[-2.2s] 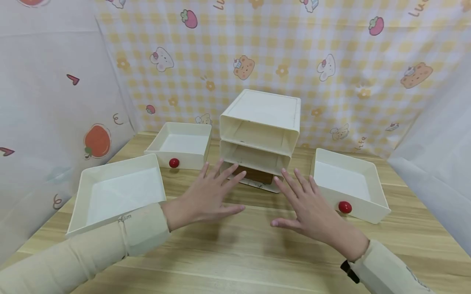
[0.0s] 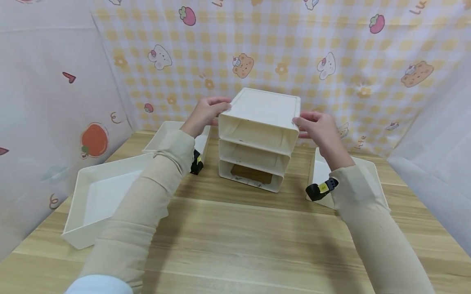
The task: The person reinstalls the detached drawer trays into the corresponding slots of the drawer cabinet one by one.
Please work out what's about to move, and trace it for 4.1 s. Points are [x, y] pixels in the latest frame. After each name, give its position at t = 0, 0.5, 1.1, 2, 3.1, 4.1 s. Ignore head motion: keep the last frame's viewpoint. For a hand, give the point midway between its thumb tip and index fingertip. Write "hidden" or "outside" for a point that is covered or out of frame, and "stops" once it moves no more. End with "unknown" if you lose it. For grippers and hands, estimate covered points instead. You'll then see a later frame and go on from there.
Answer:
cream three-slot drawer cabinet: [258, 138] [259, 138] [259, 141] [262, 146] stops
left hand: [228, 102] [229, 103] [229, 106] [231, 111] [227, 108] [162, 140]
right hand: [294, 116] [296, 117] [298, 120] [303, 125] stops

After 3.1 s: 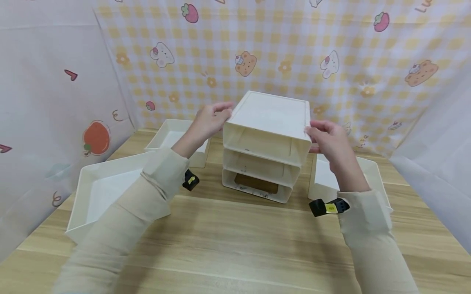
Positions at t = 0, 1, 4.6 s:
left hand: [230, 106] [165, 139] unknown

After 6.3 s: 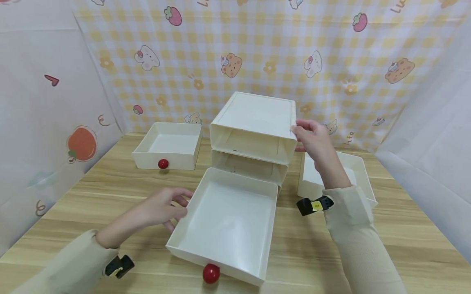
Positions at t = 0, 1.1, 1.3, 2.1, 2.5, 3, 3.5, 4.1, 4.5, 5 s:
cream drawer tray with red knob: [230, 225] [235, 226] [235, 225] [238, 218] [238, 211] [240, 207] stops
left hand: [188, 206] [195, 208] [195, 207] [200, 199] [203, 191] [206, 184] [207, 183] [201, 186] [204, 215] [219, 248]

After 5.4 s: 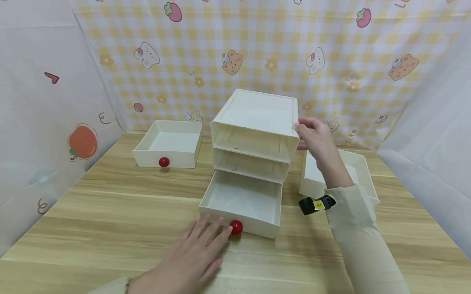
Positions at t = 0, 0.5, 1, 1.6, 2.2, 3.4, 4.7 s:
cream drawer tray with red knob: [243, 204] [243, 201] [245, 196] [247, 190] [248, 186] stops
left hand: [223, 247] [225, 240] [229, 228] [233, 215] [234, 205] [235, 201] [201, 170]

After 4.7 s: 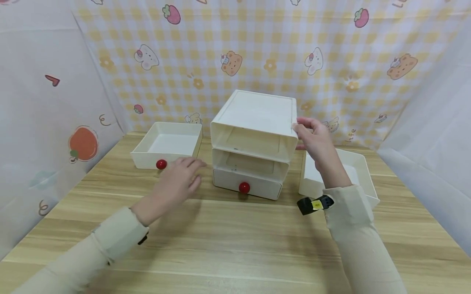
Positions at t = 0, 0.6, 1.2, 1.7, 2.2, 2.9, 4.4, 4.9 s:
cream drawer tray with red knob: [169, 145] [169, 145] [169, 145] [170, 146] [170, 148] [170, 150] [159, 176] [160, 194]
left hand: [200, 171] [150, 137] [123, 140] [130, 145] [134, 150] [134, 153] [106, 180] [102, 199]

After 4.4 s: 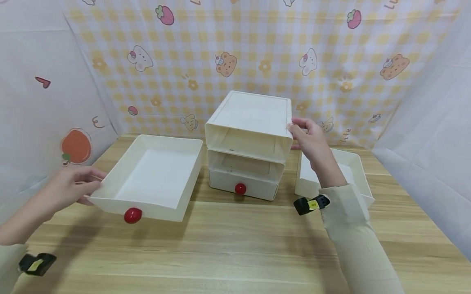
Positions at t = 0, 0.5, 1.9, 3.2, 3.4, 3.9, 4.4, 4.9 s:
cream drawer tray with red knob: [152, 178] [154, 196] [225, 210] [239, 188] [240, 185] [242, 179] [243, 175] [243, 174]
left hand: [99, 183] [94, 202] [171, 202] [192, 180] [196, 175] [200, 163] [204, 158] [203, 154]

